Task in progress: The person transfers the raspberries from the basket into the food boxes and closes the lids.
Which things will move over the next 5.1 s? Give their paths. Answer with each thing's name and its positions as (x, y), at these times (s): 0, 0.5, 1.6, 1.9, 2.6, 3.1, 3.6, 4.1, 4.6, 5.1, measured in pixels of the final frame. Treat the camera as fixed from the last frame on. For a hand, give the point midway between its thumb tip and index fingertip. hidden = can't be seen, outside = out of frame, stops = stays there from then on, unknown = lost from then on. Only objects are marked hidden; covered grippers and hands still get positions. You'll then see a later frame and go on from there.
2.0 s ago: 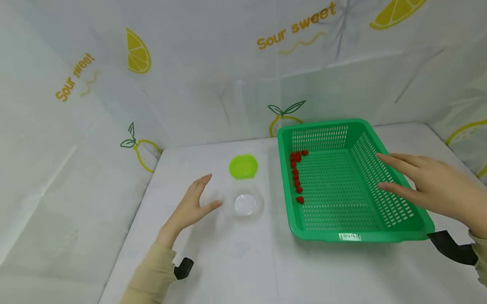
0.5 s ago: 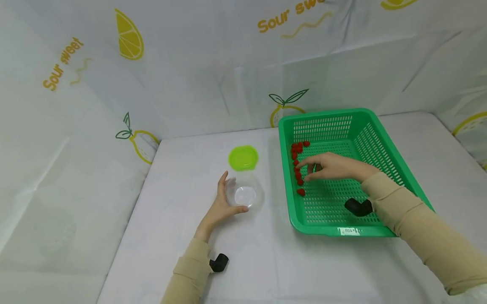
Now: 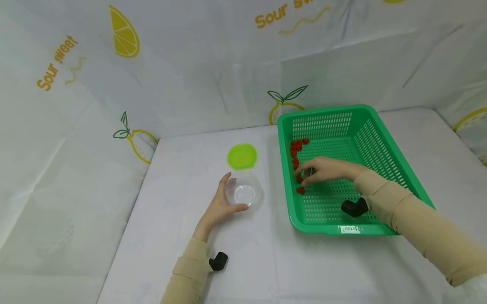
red raspberry: (301, 190) (301, 190) (303, 188) (304, 187) (301, 174) (285, 166) (275, 160) (258, 160) (245, 163) (231, 167)
right hand: (305, 182) (306, 188) (311, 190) (313, 189) (310, 176) (294, 168) (281, 159) (264, 160) (251, 164) (238, 168)

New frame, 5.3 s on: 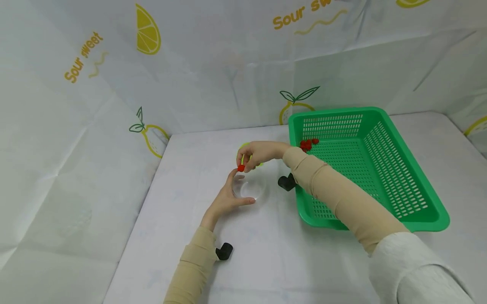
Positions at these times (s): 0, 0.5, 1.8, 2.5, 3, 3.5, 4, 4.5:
red raspberry: (241, 168) (250, 173) (259, 186) stops
right hand: (248, 170) (256, 174) (260, 174) (281, 155) (312, 162) (319, 170) (321, 176) (321, 179)

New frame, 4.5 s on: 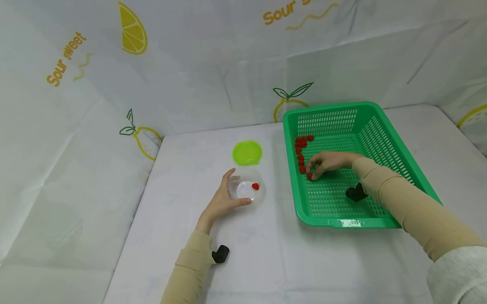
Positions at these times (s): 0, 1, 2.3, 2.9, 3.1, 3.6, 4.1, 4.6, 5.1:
red raspberry: (310, 176) (311, 170) (253, 158) (238, 159) (240, 162) (245, 173) (245, 182) stops
right hand: (317, 177) (317, 170) (260, 158) (245, 161) (246, 164) (251, 175) (253, 175) (253, 176) (250, 172)

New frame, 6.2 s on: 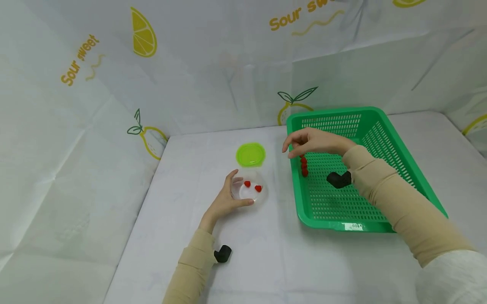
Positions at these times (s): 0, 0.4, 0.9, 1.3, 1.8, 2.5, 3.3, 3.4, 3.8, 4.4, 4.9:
red raspberry: (305, 173) (305, 173) (305, 173) (305, 173) (305, 173) (304, 173) (305, 172) (305, 171) (305, 166) (304, 155) (288, 153)
right hand: (292, 155) (310, 155) (313, 164) (314, 170) (313, 172) (310, 176) (311, 176) (312, 175) (311, 169) (311, 160) (294, 158)

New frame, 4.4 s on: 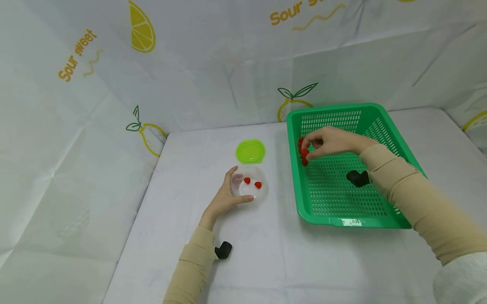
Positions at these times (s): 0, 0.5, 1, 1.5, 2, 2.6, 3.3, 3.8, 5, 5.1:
red raspberry: (304, 152) (288, 150) (261, 148) (243, 147) (240, 153) (246, 167) (251, 173) (255, 180) stops
right hand: (311, 156) (295, 154) (268, 152) (248, 150) (245, 156) (252, 169) (257, 173) (257, 173) (252, 154) (255, 150)

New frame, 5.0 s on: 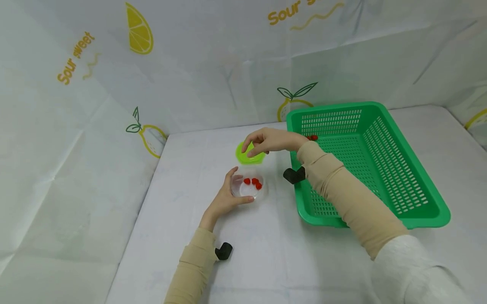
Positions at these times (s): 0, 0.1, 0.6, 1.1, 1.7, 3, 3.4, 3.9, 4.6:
right hand: (251, 154) (254, 151) (278, 142) (303, 135) (313, 149) (312, 164) (313, 165) (314, 164) (312, 158)

